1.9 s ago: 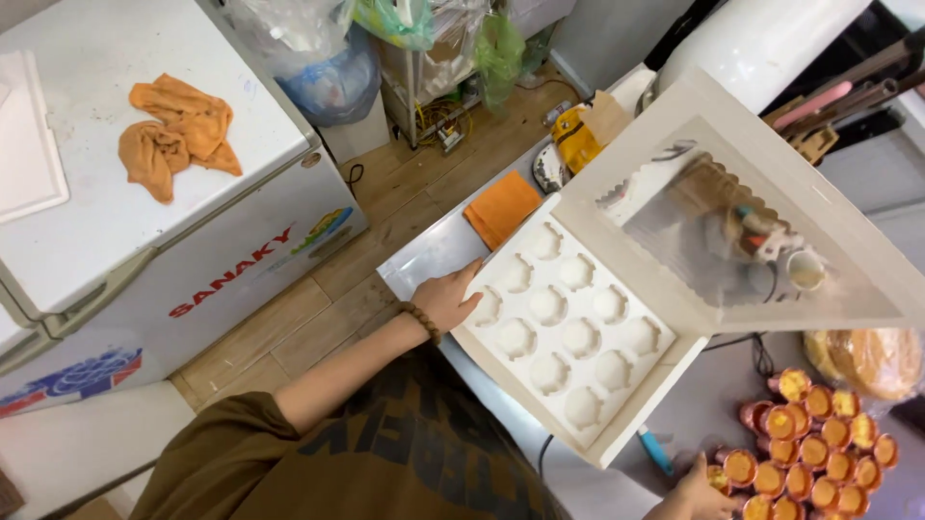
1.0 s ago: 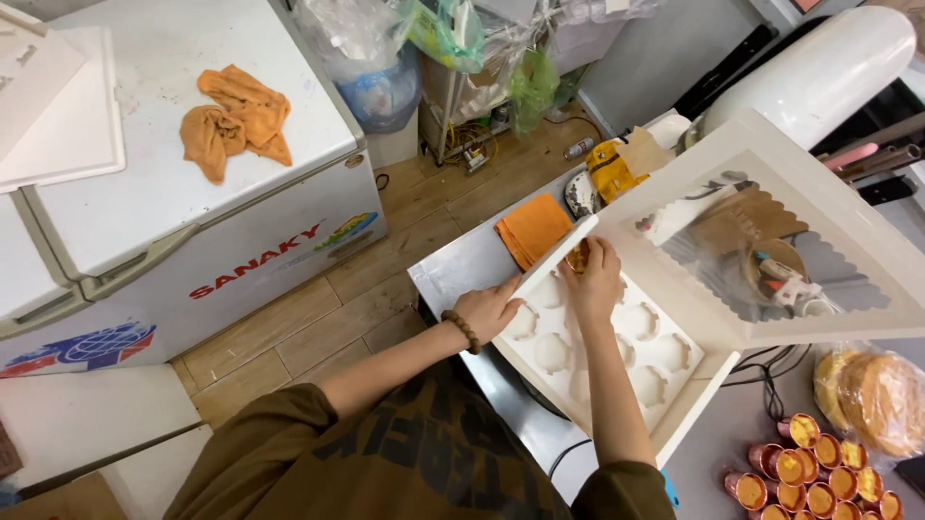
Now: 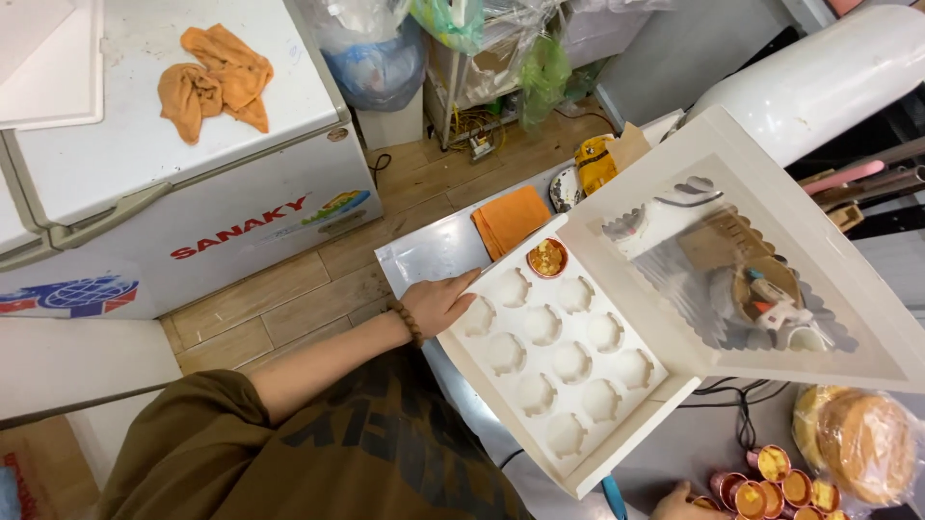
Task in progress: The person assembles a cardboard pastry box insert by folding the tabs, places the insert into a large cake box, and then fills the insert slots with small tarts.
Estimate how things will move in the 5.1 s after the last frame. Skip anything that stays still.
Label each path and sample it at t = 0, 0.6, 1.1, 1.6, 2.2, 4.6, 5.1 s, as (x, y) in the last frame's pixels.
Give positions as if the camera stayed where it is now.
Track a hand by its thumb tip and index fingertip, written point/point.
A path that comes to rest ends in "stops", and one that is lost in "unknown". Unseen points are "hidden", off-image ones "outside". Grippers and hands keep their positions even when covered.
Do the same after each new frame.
yellow-topped tart in foil cup: (546, 259) (546, 259) (546, 259) (546, 259) (546, 259) hidden (694, 510)
small tart in foil cup: hidden hidden (512, 372) (581, 292) (569, 283) stops
small tart in foil cup: hidden (691, 503) (539, 320) (466, 306) (461, 313) (509, 284) (509, 284)
left hand: (470, 297)/(475, 269) (478, 300)/(481, 272) (522, 321)/(538, 294) (465, 286)/(477, 285) (459, 295)/(472, 291) (486, 333)/(498, 293) (482, 338)/(495, 304)

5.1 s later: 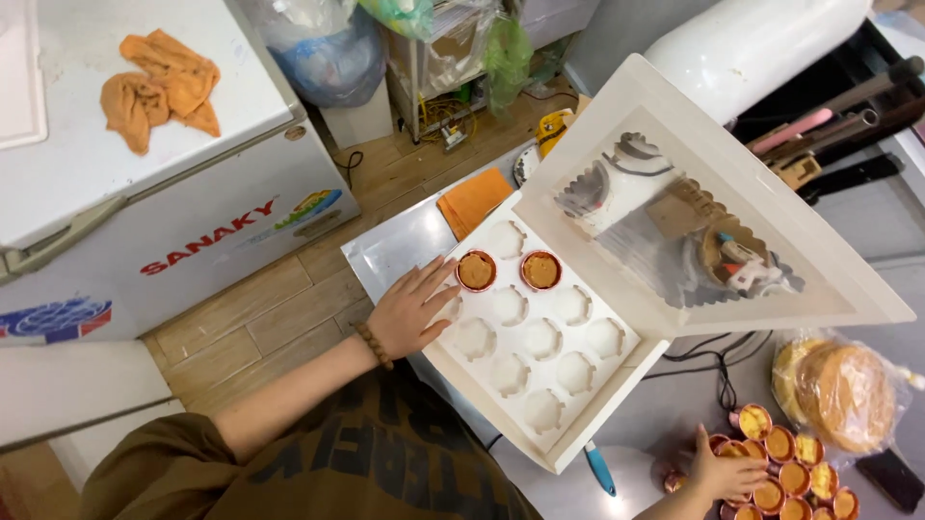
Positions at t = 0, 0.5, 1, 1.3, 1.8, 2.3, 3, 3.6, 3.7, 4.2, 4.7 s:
small tart in foil cup: hidden (705, 447) (565, 368) (548, 341) (501, 246) (478, 236) (508, 231) stops
small tart in foil cup: hidden (679, 437) (509, 362) (481, 346) (385, 318) (402, 325) (498, 303) (514, 300) stops
small tart in foil cup: hidden hidden hidden hidden hidden hidden hidden hidden hidden (731, 475) (733, 381)
left hand: (446, 326)/(457, 290) (452, 332)/(458, 301) (533, 327)/(558, 322) (514, 325)/(540, 321) (427, 310)/(441, 291) (427, 318)/(438, 293) (509, 267)/(516, 235) (496, 306)/(510, 258) (467, 308)/(480, 266) (431, 314)/(440, 279) (500, 322)/(516, 298)
right hand: (703, 427)/(771, 464) (676, 450)/(721, 466) (540, 391)/(589, 329) (523, 373)/(576, 302) (481, 254)/(512, 225) (488, 313)/(478, 291) (529, 299)/(532, 289) (715, 467)/(757, 486) (704, 468)/(751, 487) (728, 457)/(745, 472) (712, 402)/(726, 414)

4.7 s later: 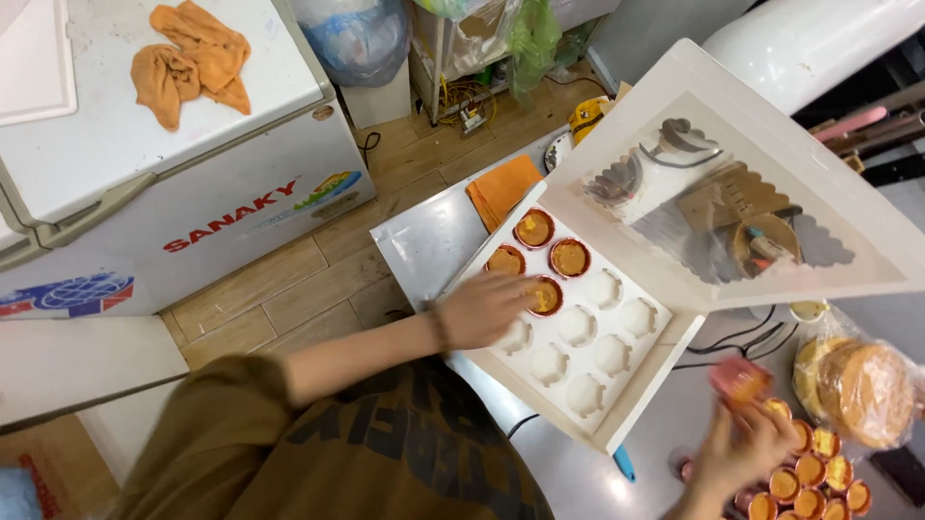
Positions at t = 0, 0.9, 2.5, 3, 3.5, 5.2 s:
small tart in foil cup: (740, 381) (471, 303) (463, 298) stops
yellow-topped tart in foil cup: hidden hidden hidden (661, 491) (629, 449) (605, 434)
left hand: (512, 318)/(529, 294) (454, 273)/(461, 248) (455, 301)/(447, 271) stops
right hand: (719, 402)/(733, 413) (480, 330)/(485, 320) unknown

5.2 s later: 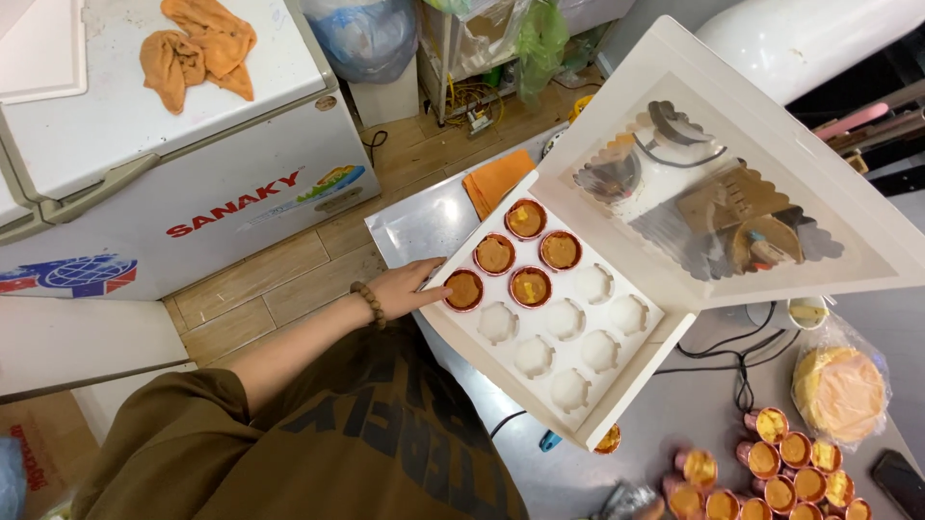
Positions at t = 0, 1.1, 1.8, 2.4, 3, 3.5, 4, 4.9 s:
yellow-topped tart in foil cup: (698, 467) (699, 391) stops
yellow-topped tart in foil cup: hidden (682, 442) (584, 343) (497, 315) stops
small tart in foil cup: hidden (718, 458) (718, 458) (718, 458) (718, 458) (718, 458) (718, 458) (700, 444)
left hand: (448, 291)/(440, 257) (446, 295)/(438, 261) (434, 283)/(438, 240) (396, 289)/(410, 253) (568, 254)/(599, 278) (559, 208)/(620, 232) (556, 252)/(597, 253) (457, 290)/(450, 234)
right hand: (651, 465)/(675, 471) (673, 425)/(707, 427) (566, 349)/(595, 325) (564, 350)/(587, 332) (513, 374)/(529, 381) (583, 304)/(597, 318) (725, 343)/(729, 347) (689, 430)/(726, 435)

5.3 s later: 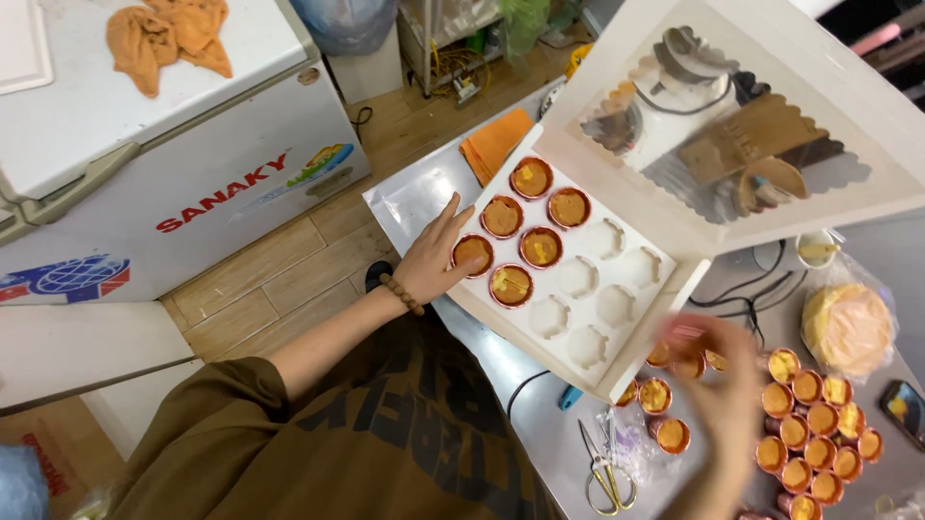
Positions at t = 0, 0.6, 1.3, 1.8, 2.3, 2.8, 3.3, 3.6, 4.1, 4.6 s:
small tart in foil cup: (685, 341) (543, 315) (546, 322) stops
small tart in foil cup: (671, 435) (671, 435) (668, 435) (578, 280) stops
small tart in foil cup: hidden hidden hidden hidden hidden (767, 403) (674, 412) (679, 423) (680, 412) (704, 386)
small tart in foil cup: hidden hidden hidden hidden hidden hidden (698, 397) (709, 420) (715, 419) (727, 404)
small tart in foil cup: hidden hidden hidden hidden hidden (838, 391) (769, 406) (751, 402) stops
right hand: (662, 362)/(687, 329) (533, 336)/(560, 287) (653, 423)/(677, 423) (568, 297)/(579, 256) (753, 339)/(786, 339) (767, 386)/(806, 408) (669, 403)/(703, 413) (675, 414)/(713, 443) (656, 408)/(710, 410) (690, 383)/(722, 386)

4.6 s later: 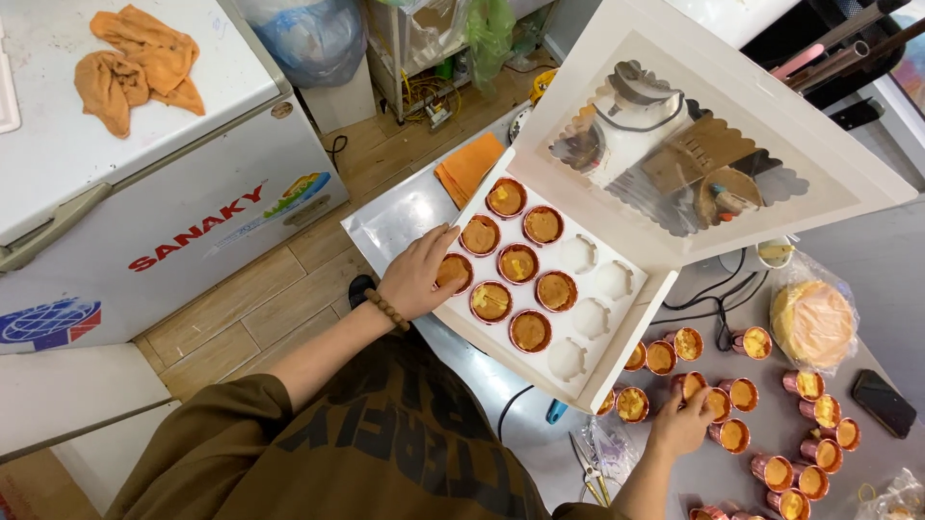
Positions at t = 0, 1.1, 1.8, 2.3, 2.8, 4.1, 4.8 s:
small tart in foil cup: (691, 387) (578, 256) stops
small tart in foil cup: (714, 403) hidden (615, 283) stops
small tart in foil cup: (731, 435) (731, 435) (731, 435) (726, 435) (722, 435) (629, 320) (591, 319)
left hand: (459, 282)/(454, 227) (458, 319)/(463, 302) (455, 314)/(461, 297) (454, 303)/(462, 291) (457, 306)/(463, 293) (464, 295)/(469, 280) (463, 294)/(468, 279)
right hand: (677, 384)/(709, 385) (578, 268)/(615, 227) (680, 326)/(700, 311) (699, 407)/(737, 407) (686, 418)/(724, 414) (623, 341)/(649, 305) (708, 361)/(732, 359)

